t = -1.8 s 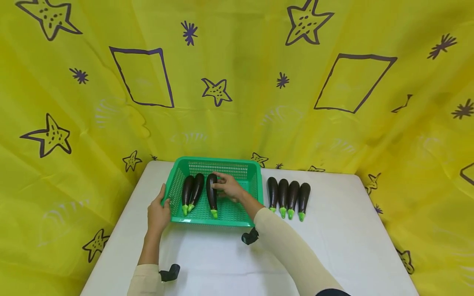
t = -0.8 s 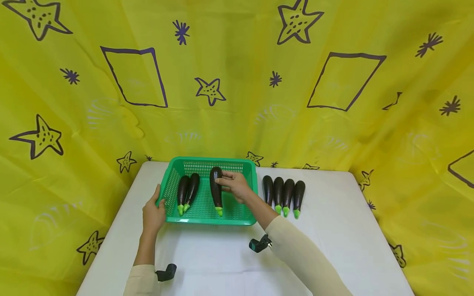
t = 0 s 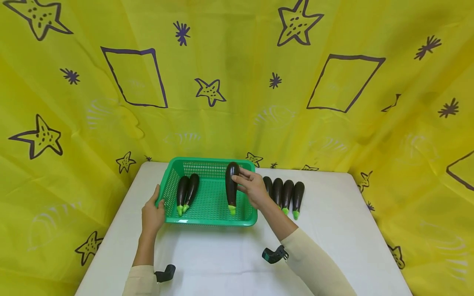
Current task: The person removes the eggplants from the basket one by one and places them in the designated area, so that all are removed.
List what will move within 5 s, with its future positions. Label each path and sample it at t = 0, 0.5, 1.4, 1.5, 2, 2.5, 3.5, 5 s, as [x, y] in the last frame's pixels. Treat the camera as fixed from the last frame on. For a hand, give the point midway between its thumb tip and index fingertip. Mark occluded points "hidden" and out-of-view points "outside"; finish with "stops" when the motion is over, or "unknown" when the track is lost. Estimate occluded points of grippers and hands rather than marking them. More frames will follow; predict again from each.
dark purple eggplant with green stem: [232, 187] [247, 190] [275, 203] [278, 205] [294, 210] [301, 213] [308, 212] [309, 199]
right hand: [239, 172] [255, 175] [283, 189] [287, 191] [303, 196] [311, 198] [318, 199] [316, 187]

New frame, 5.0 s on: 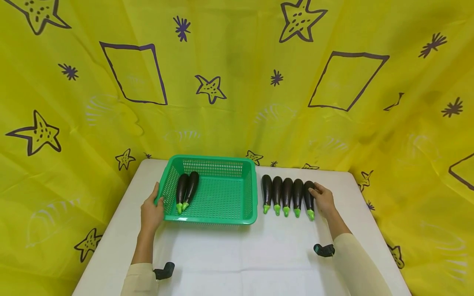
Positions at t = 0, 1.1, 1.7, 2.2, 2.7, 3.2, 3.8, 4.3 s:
right hand: [317, 186] [321, 187] [318, 188] [316, 188] [319, 187] [311, 182] [288, 182] [269, 182]

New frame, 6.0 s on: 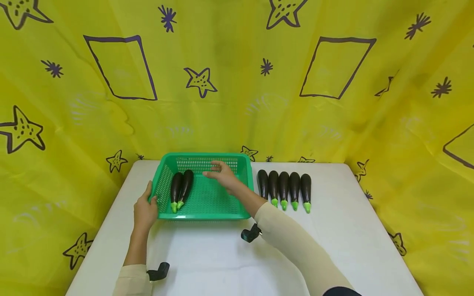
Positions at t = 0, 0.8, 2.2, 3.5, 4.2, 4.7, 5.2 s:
dark purple eggplant with green stem: [186, 187] [186, 187] [184, 193] [184, 192] [191, 185] [195, 184] [206, 184]
right hand: [210, 167] [198, 173] [191, 185] [191, 181] [195, 175] [200, 173] [211, 170]

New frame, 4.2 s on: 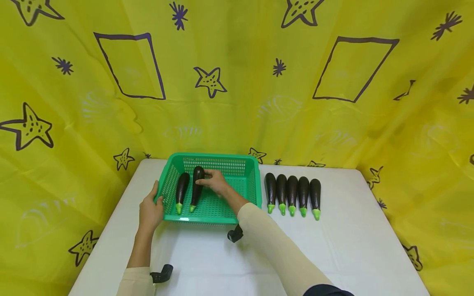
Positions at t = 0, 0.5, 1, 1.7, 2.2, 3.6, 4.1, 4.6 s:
dark purple eggplant with green stem: [197, 187] [202, 186] [213, 186] [225, 188] [238, 186] [287, 196] [302, 199] [315, 198]
right hand: [202, 176] [206, 175] [218, 172] [231, 173] [246, 171] [297, 181] [310, 185] [324, 184]

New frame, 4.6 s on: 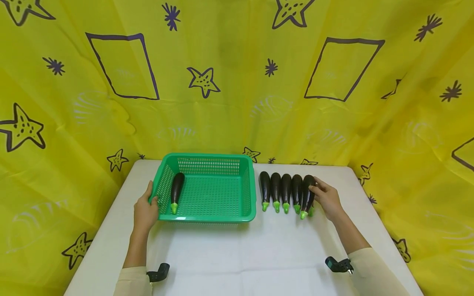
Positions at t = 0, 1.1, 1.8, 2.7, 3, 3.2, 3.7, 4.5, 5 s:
dark purple eggplant with green stem: [307, 195] [321, 197] [319, 194] stops
right hand: [316, 182] [329, 186] [327, 184] [328, 181] [327, 179] [323, 177] [308, 176] [278, 178] [256, 180]

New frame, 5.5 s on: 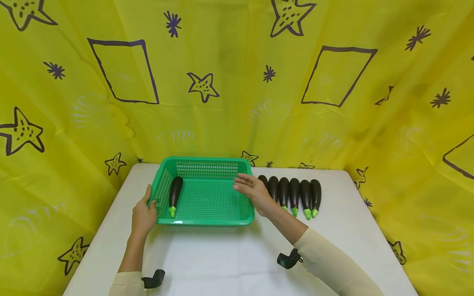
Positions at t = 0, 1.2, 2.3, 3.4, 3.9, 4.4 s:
right hand: [241, 181] [211, 181] [199, 181] [185, 182] [181, 189] [179, 190]

